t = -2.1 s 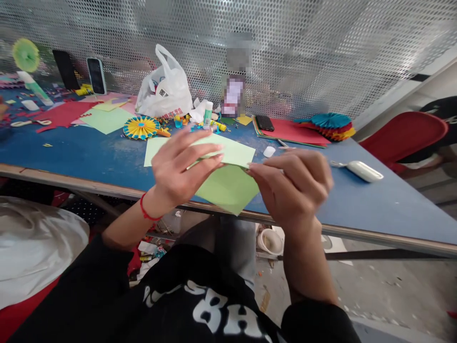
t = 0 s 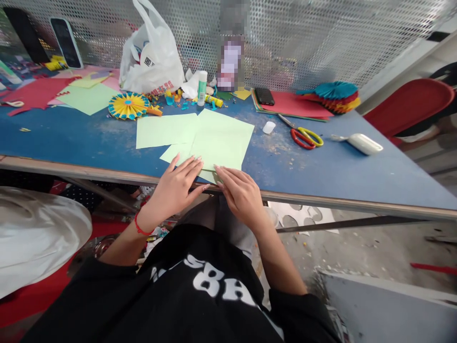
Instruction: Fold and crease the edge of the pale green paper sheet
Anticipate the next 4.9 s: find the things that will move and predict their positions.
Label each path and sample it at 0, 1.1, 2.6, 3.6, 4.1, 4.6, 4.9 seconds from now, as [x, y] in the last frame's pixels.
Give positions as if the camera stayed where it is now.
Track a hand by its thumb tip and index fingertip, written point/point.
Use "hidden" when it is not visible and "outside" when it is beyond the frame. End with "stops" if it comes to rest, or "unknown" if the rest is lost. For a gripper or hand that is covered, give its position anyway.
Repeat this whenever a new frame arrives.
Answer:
left hand: [208, 184]/[205, 163] [201, 164]/[193, 162] [194, 188]/[202, 162] [197, 174]/[192, 172] [191, 169]/[197, 172] [200, 167]/[199, 164] [201, 172]/[198, 169]
right hand: [220, 184]/[210, 168] [220, 181]/[214, 167] [225, 191]/[231, 171] [229, 193]/[232, 173] [225, 176]/[219, 160] [219, 177]/[213, 160] [219, 178]/[213, 162]

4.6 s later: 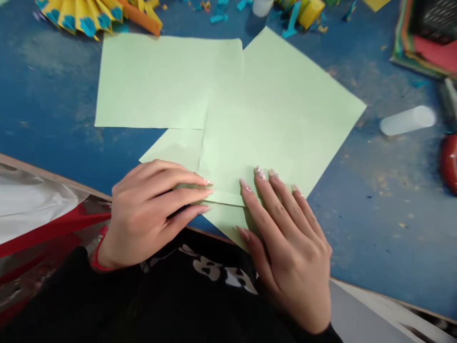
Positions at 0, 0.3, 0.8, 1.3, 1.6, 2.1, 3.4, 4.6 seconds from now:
pale green paper sheet with pleated edge: [246, 159] [245, 161] [247, 162] [249, 172] [251, 195] [244, 301] [262, 220] [249, 198]
left hand: [210, 202]/[211, 197] [211, 212]/[206, 204] [236, 234]/[230, 187] [202, 231]/[218, 197] [207, 229]/[212, 172] [214, 311]/[212, 248] [251, 236]/[257, 220] [236, 242]/[237, 189]
right hand: [242, 224]/[242, 186] [242, 224]/[241, 189] [241, 227]/[241, 186] [281, 245]/[296, 207] [276, 248]/[275, 237] outside [280, 249]/[271, 234] [258, 251]/[279, 210]

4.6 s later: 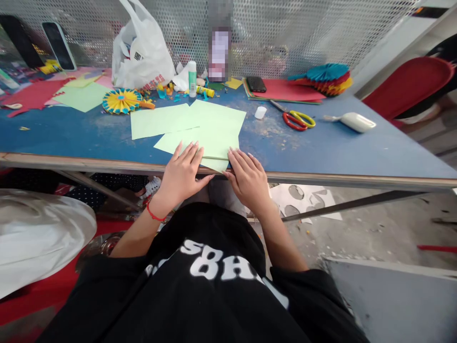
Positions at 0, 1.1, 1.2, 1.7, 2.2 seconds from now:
left hand: [212, 173]/[203, 148] [194, 173]/[205, 150] [194, 172]/[205, 150] [198, 169]/[204, 150] [218, 181]/[231, 155]
right hand: [224, 172]/[225, 152] [223, 167]/[222, 155] [212, 166]/[213, 155] [210, 171]/[213, 153] [230, 173]/[234, 154]

